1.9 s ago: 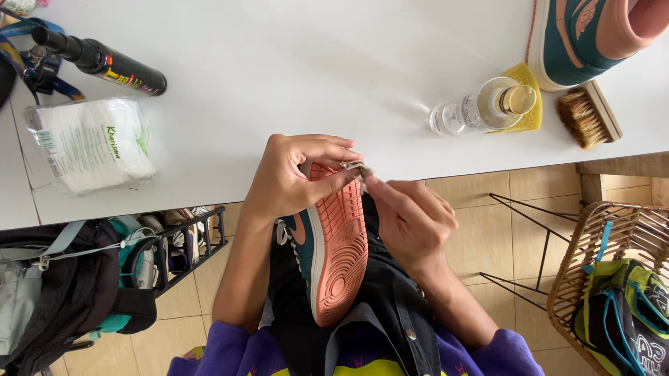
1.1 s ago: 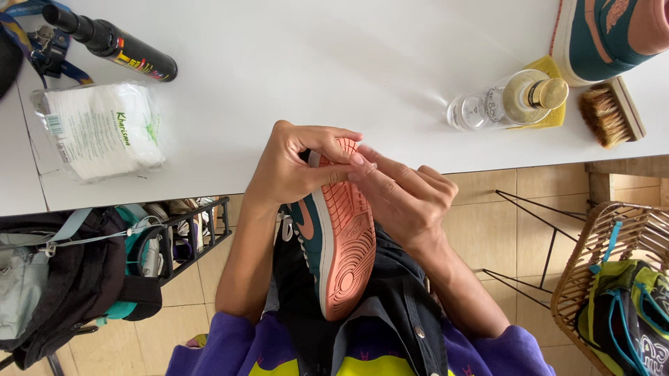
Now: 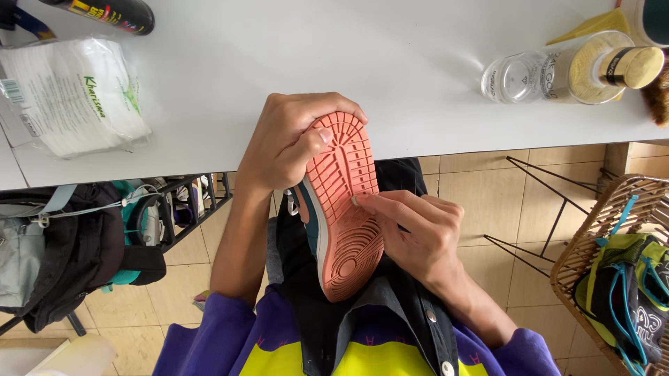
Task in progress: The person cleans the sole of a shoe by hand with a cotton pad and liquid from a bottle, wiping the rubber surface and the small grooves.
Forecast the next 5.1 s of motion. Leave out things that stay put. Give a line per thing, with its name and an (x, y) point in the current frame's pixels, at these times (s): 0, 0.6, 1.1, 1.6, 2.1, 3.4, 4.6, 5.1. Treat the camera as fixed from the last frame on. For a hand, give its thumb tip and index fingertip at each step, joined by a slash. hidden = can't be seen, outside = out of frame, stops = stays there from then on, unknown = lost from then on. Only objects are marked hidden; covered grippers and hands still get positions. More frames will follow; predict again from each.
small soiled cotton wad: (355, 201) (355, 198) (353, 190) (356, 192) (350, 185) (341, 178) (352, 203) (357, 192)
left hand: (335, 137)/(369, 123) (331, 132)/(365, 118) (331, 130)/(364, 117) (332, 132)/(366, 118) (327, 129)/(363, 114) (324, 130)/(360, 115) (317, 136)/(351, 122) (339, 125)/(369, 113)
right hand: (376, 196)/(361, 205) (376, 193)/(360, 204) (368, 188)/(352, 191) (368, 188)/(354, 192) (364, 180)/(352, 186) (364, 166)/(345, 180) (377, 193)/(359, 203) (397, 210)/(367, 203)

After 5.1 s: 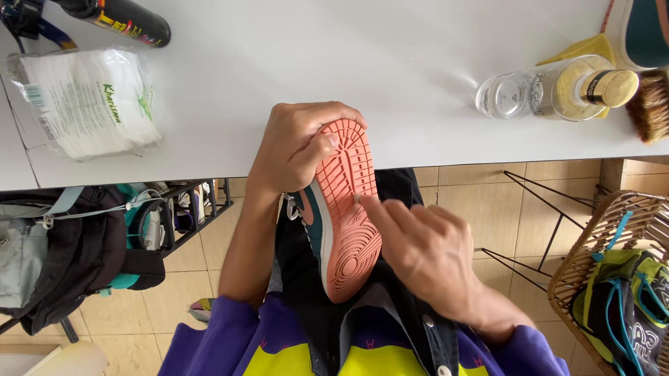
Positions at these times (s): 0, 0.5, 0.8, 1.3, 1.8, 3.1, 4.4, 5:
teal and pink sneaker: (342, 211) (345, 217) (347, 217) (350, 222) (341, 235) (331, 159) (343, 142) (347, 141)
small soiled cotton wad: (358, 198) (366, 190) (363, 198) (381, 212) (387, 188) (383, 179) (343, 176) (346, 178)
left hand: (342, 135)/(370, 124) (332, 144)/(363, 132) (340, 142)/(371, 130) (341, 143)/(371, 135) (302, 133)/(365, 143) (226, 194)/(251, 138) (334, 180)/(278, 104) (338, 178)/(283, 102)
right hand: (394, 217)/(367, 210) (382, 189)/(367, 183) (381, 198)/(371, 199) (401, 206)/(394, 210) (400, 188)/(391, 183) (389, 183)/(382, 171) (367, 167)/(349, 180) (380, 166)/(357, 178)

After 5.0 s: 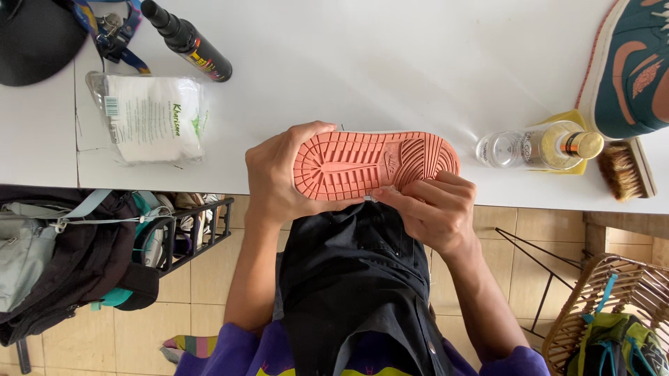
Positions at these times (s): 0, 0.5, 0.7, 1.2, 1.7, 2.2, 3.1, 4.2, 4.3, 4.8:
teal and pink sneaker: (374, 165) (374, 165) (374, 165) (373, 165) (373, 167) (375, 169) (378, 172) (373, 183) (373, 184) (368, 174)
small soiled cotton wad: (369, 197) (368, 189) (381, 189) (355, 191) (334, 200) (344, 202) (336, 208) (383, 169) (384, 171) (380, 159)
left hand: (362, 196)/(328, 129) (361, 196)/(328, 129) (362, 200)/(327, 129) (366, 195)/(331, 129) (362, 202)/(333, 134) (365, 195)/(335, 136) (370, 206)/(340, 142) (367, 215)/(334, 159) (367, 216)/(334, 159) (359, 206)/(327, 146)
right hand: (399, 189)/(377, 198) (379, 187)/(359, 199) (402, 186)/(386, 195) (360, 193)/(344, 200) (348, 199)/(330, 211) (357, 203)/(339, 210) (349, 216)/(334, 220) (404, 166)/(386, 173) (408, 164)/(387, 173) (392, 150)/(380, 158)

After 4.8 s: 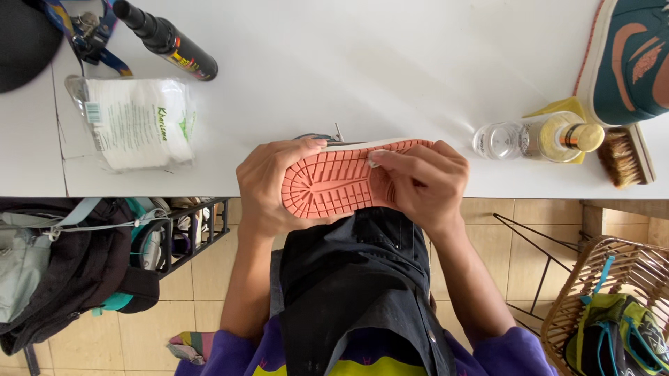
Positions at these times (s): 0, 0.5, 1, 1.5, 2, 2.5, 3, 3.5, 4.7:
teal and pink sneaker: (361, 176) (360, 164) (354, 155) (359, 156) (359, 156) (359, 156) (359, 156) (359, 156) (345, 158)
small soiled cotton wad: (373, 160) (382, 145) (382, 140) (380, 197) (391, 195) (392, 184) (396, 184) (407, 181) (348, 190)
left hand: (353, 210)/(318, 149) (353, 206)/(324, 139) (385, 201)/(388, 199) (382, 197)/(379, 194) (384, 197)/(387, 194) (385, 186)/(381, 179) (393, 188)/(390, 177) (398, 197)/(397, 193) (332, 177)/(329, 146)
right hand: (386, 150)/(373, 159) (391, 140)/(382, 137) (392, 137)/(388, 133) (382, 195)/(381, 187) (380, 211)/(383, 184) (391, 196)/(393, 184) (391, 191)/(395, 187) (397, 184)/(395, 179) (358, 195)/(356, 193)

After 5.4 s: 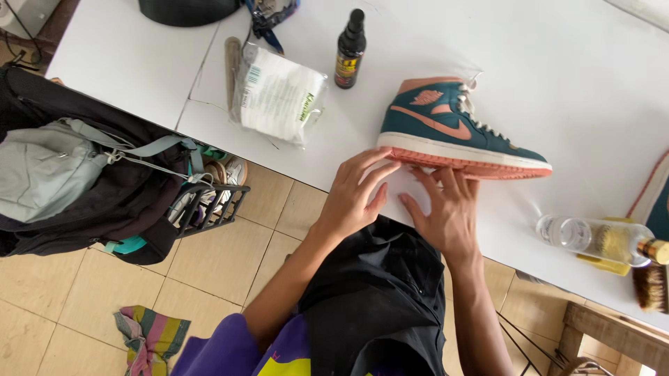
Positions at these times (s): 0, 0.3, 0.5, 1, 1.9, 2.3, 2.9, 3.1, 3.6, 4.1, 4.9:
teal and pink sneaker: (455, 134) (477, 137) stops
thin metal pick: (414, 194) (400, 170) (403, 168) (427, 176) stops
plastic pack of cotton pads: (280, 96) (280, 96) (280, 96) (335, 105) stops
white cotton pad piece: hidden hidden hidden hidden hidden hidden (413, 197) (457, 191) (529, 223) (545, 216) (531, 225)
white cotton pad piece: hidden hidden hidden hidden hidden hidden hidden hidden hidden (566, 258) (576, 202)
left hand: (384, 182)/(401, 163) (363, 172)/(367, 158) (338, 140)/(324, 115) (335, 139)/(336, 135) (333, 141)/(330, 142) (342, 142)/(334, 141) (410, 200)/(411, 191) (441, 191)/(439, 179) (540, 227)/(535, 222) (548, 221)/(543, 217) (531, 221)/(535, 221)
right hand: (406, 189)/(414, 172) (420, 178)/(405, 171) (406, 180)/(394, 177) (343, 157)/(341, 151) (348, 149)/(346, 144) (353, 151)/(354, 150) (413, 199)/(424, 191) (441, 206)/(452, 198) (519, 226)/(518, 231) (567, 254)/(564, 257) (567, 247)/(578, 230)

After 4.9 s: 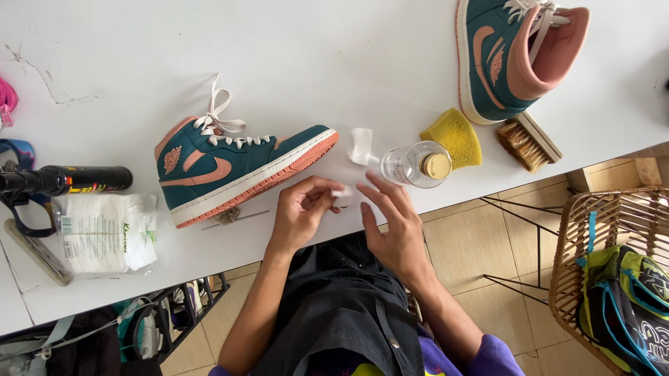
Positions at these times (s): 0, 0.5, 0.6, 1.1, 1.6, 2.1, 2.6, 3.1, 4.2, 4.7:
white cotton pad piece: (341, 194) (363, 207) (360, 214) (375, 213) (374, 203) (377, 196) (385, 210) (377, 210) (369, 212) (362, 184)
clear bottle: (413, 165) (413, 165) (413, 165) (413, 165) (413, 165) (413, 165) (413, 165) (413, 165) (413, 165) (397, 168)
gold bottle cap: (437, 166) (437, 166) (437, 166) (437, 166) (439, 158) (417, 184) (420, 199) stops
left hand: (338, 192)/(343, 188) (359, 206)/(371, 211) (359, 210)/(369, 208) (375, 214)/(377, 208) (387, 214)/(375, 195) (385, 199)/(375, 185) (382, 227)/(375, 202) (372, 217)/(371, 199) (376, 222)/(372, 207) (371, 196)/(362, 176)
right hand: (366, 202)/(357, 186) (361, 210)/(367, 196) (361, 214)/(367, 201) (382, 213)/(383, 204) (422, 163)/(445, 143) (406, 186)/(425, 172) (386, 213)/(389, 202) (391, 200)/(383, 196) (373, 210)/(379, 209) (381, 187)/(410, 145)

